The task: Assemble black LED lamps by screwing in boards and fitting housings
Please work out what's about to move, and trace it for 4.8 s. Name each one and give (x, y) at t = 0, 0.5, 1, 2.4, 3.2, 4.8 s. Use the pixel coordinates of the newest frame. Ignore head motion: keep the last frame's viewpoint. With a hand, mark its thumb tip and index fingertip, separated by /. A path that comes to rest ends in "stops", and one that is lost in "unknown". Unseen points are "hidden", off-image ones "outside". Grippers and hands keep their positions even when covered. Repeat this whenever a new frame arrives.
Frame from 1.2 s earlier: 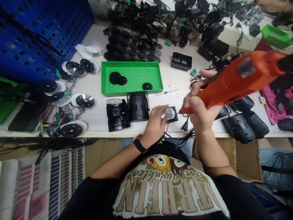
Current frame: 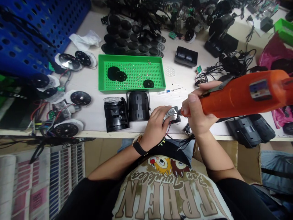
orange electric screwdriver: (236, 97) (227, 88) (229, 90) (219, 79) (218, 91) hidden
LED board on black heat sink: (173, 115) (173, 114) (173, 115) (172, 114) (168, 115) (167, 116)
right hand: (189, 94)/(198, 87) (191, 89)/(206, 76) (190, 89)/(204, 78) (190, 87)/(200, 75) (175, 97)/(186, 85) unknown

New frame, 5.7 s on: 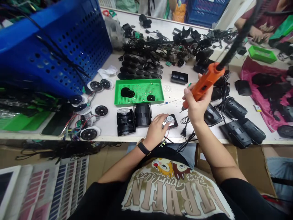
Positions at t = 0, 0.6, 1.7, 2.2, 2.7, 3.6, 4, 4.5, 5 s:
orange electric screwdriver: (205, 84) (229, 89) hidden (163, 58) stops
left hand: (170, 122)/(170, 116) (174, 124)/(174, 116) (170, 122)/(170, 116) (169, 121)/(170, 117) (169, 122)/(171, 116) (165, 134)/(169, 126) (161, 135)/(168, 127) (165, 133)/(167, 127) (165, 130)/(168, 121)
right hand: (185, 90)/(196, 83) (202, 96)/(204, 85) unknown

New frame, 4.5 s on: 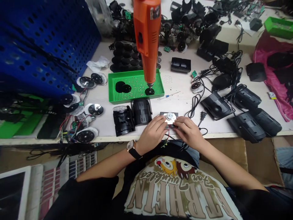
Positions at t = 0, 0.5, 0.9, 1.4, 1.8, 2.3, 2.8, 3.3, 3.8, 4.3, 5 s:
orange electric screwdriver: (147, 37) (147, 37) (147, 37) (147, 37) (147, 37) (147, 37) (201, 41) (242, 66) (239, 99) (220, 92) (205, 96)
left hand: (168, 130)/(169, 123) (167, 127)/(170, 117) (163, 128)/(168, 122) (166, 128)/(169, 122) (166, 128)/(170, 122) (166, 128)/(170, 122) (170, 122)/(174, 111) (171, 121)/(171, 110) (175, 122)/(174, 119) (169, 119)/(172, 113) (167, 119)/(171, 114)
right hand: (176, 129)/(172, 124) (174, 129)/(172, 123) (176, 128)/(172, 123) (179, 116)/(174, 112) (169, 112)/(170, 113) (172, 106)/(170, 103) (176, 80)/(198, 47) (194, 88)/(192, 77) (203, 101)/(196, 91) (181, 103)/(185, 99) (166, 108)/(172, 103)

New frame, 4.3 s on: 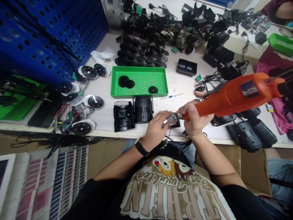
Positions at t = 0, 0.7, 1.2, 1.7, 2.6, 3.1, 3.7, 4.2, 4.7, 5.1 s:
orange electric screwdriver: (227, 99) (205, 99) (207, 97) (208, 77) (219, 94) (215, 91) (200, 96) (237, 94) (191, 62) (181, 62)
left hand: (171, 120)/(174, 114) (168, 120)/(173, 115) (170, 120)/(173, 115) (171, 120)/(173, 114) (171, 121)/(174, 114) (171, 121)/(173, 114) (169, 120)/(173, 115) (172, 121)/(173, 115) (172, 122)/(176, 116) (156, 120)/(154, 113)
right hand: (188, 105)/(192, 102) (171, 109)/(178, 104) (175, 106)/(180, 103) (183, 109)/(178, 94) (195, 120)/(204, 84) (186, 105)/(186, 97) (173, 109)/(178, 105) (209, 100)/(208, 102) (169, 80)/(172, 71) (160, 84)/(163, 80)

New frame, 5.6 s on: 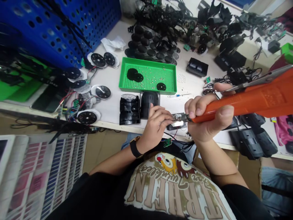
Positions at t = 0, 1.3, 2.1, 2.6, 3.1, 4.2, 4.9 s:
orange electric screwdriver: (247, 101) hidden (202, 39) (195, 27) (168, 35) (243, 62) (279, 146)
left hand: (170, 118)/(173, 122) (175, 120)/(177, 114) (175, 123)/(173, 111) (174, 123)/(170, 108) (173, 124)/(170, 108) (171, 119)/(167, 111) (183, 134)/(187, 124)

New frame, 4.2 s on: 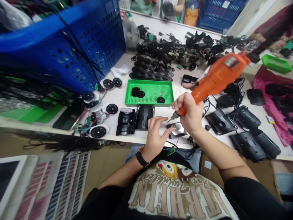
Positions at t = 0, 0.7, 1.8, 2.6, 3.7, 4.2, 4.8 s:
orange electric screwdriver: (214, 81) (248, 136) (226, 108) (217, 114) (179, 61) (169, 55) (175, 53)
left hand: (171, 127)/(168, 120) (184, 141)/(186, 130) (179, 130)/(179, 124) (179, 130)/(179, 124) (178, 131)/(179, 125) (178, 132)/(179, 124) (169, 127)/(165, 118)
right hand: (185, 91)/(183, 89) (224, 141)/(223, 123) (193, 114)/(194, 109) (183, 119)/(187, 111) (163, 66)/(167, 65) (153, 62)/(159, 60) (159, 63)/(161, 61)

